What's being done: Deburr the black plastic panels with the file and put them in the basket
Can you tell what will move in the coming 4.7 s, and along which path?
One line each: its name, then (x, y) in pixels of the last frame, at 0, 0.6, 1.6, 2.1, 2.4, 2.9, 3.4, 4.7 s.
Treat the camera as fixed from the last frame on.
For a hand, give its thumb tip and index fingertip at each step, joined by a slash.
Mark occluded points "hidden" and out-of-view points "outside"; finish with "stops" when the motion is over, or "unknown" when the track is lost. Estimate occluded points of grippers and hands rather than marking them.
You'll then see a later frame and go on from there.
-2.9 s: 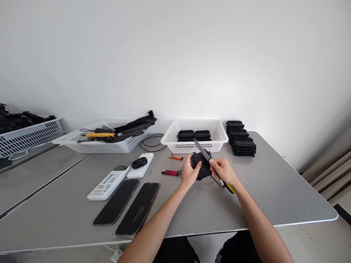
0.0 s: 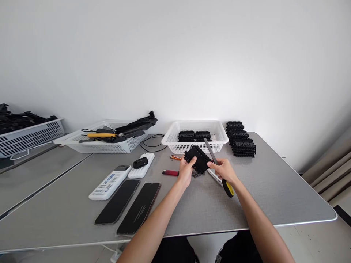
black plastic panel: (198, 159) (202, 158) (207, 158) (202, 152) (201, 153) (203, 154) (203, 154) (195, 157)
file with yellow and black handle: (217, 165) (214, 164) (226, 159) (229, 151) (220, 164) (219, 167) (219, 167) (225, 164)
right hand: (208, 162)/(210, 166) (212, 164)/(207, 161) (215, 157)/(218, 158) (229, 151)/(226, 157) (214, 158)/(221, 169) (210, 162)/(216, 173) (210, 163)/(215, 173) (216, 160)/(221, 169)

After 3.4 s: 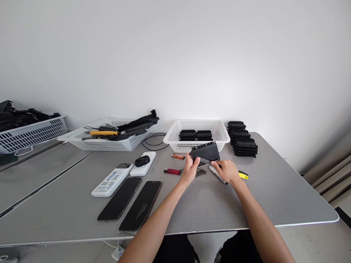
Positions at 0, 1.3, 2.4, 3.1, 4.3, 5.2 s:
black plastic panel: (205, 153) (197, 156) (196, 156) (207, 159) (208, 153) (199, 160)
file with yellow and black handle: (220, 167) (226, 164) (230, 164) (223, 159) (223, 162) (222, 163)
left hand: (199, 157)/(197, 154) (194, 155)/(188, 152) (194, 155)/(189, 152) (202, 159)/(199, 154) (211, 167)/(212, 163) (202, 160)/(188, 158)
right hand: (212, 162)/(217, 173) (217, 160)/(223, 169) (220, 159)/(226, 170) (215, 160)/(218, 164) (215, 161)/(214, 167) (217, 159)/(218, 167)

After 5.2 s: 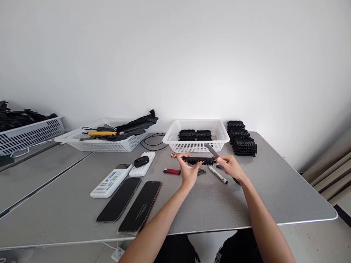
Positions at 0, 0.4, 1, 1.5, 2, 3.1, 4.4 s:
black plastic panel: (199, 160) (200, 161) (199, 164) (199, 164) (198, 162) (199, 162) (205, 166)
left hand: (202, 160)/(188, 157) (201, 161)/(189, 159) (198, 164)/(190, 159) (196, 164)/(189, 159) (195, 163)/(187, 158) (196, 162)/(187, 158) (198, 166)/(194, 162)
right hand: (217, 158)/(218, 167) (219, 155)/(227, 164) (213, 164)/(224, 169) (213, 164)/(225, 169) (214, 163)/(226, 168) (218, 160)/(225, 165) (216, 158)/(217, 164)

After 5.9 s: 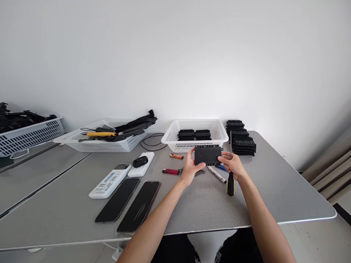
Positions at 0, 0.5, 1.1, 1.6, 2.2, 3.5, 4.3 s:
black plastic panel: (208, 155) (200, 158) (201, 159) (202, 160) (199, 159) (201, 159) (202, 158)
file with yellow and black handle: (231, 163) (229, 161) (225, 165) (223, 165) (227, 164) (225, 158) (220, 161)
left hand: (206, 164)/(197, 149) (199, 159)/(194, 156) stops
right hand: (217, 157)/(221, 155) (229, 147)/(224, 154) (211, 162)/(222, 170) (211, 161)/(221, 170) (212, 161)/(222, 170) (217, 156)/(222, 164) (210, 164)/(213, 164)

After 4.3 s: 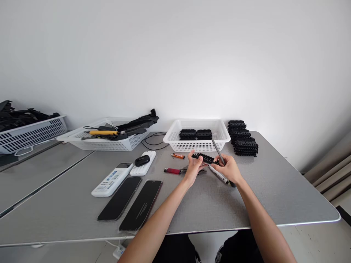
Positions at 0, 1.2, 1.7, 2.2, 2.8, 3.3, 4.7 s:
black plastic panel: (204, 158) (191, 157) (181, 154) (181, 155) (179, 153) (183, 155) (188, 158)
file with yellow and black handle: (223, 161) (226, 173) (225, 174) (224, 176) (229, 178) stops
small grey cloth: (201, 172) (201, 172) (201, 172) (201, 172) (192, 170) (208, 157) hidden
right hand: (212, 165)/(215, 164) (216, 166)/(216, 169) (215, 168)/(213, 168) (214, 169)/(212, 166) (190, 175)/(188, 169) (206, 153)/(206, 155) unknown

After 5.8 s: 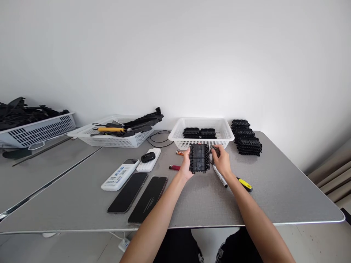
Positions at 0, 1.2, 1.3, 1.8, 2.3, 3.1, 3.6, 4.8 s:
small grey cloth: (216, 152) (206, 154) (206, 154) (206, 159) (213, 152) (211, 153) (207, 160) (203, 170)
left hand: (190, 148)/(201, 146) (193, 148)/(198, 143) (193, 149)/(198, 143) (184, 147)/(189, 142) (189, 146)/(195, 143) (191, 147)/(198, 143) (185, 146)/(190, 142) (186, 147)/(189, 141)
right hand: (213, 150)/(211, 147) (211, 155)/(207, 148) (211, 155)/(207, 149) (208, 160)/(202, 154) (214, 153)/(209, 146) (212, 155)/(207, 147) (208, 161)/(202, 158) (201, 168)/(201, 170)

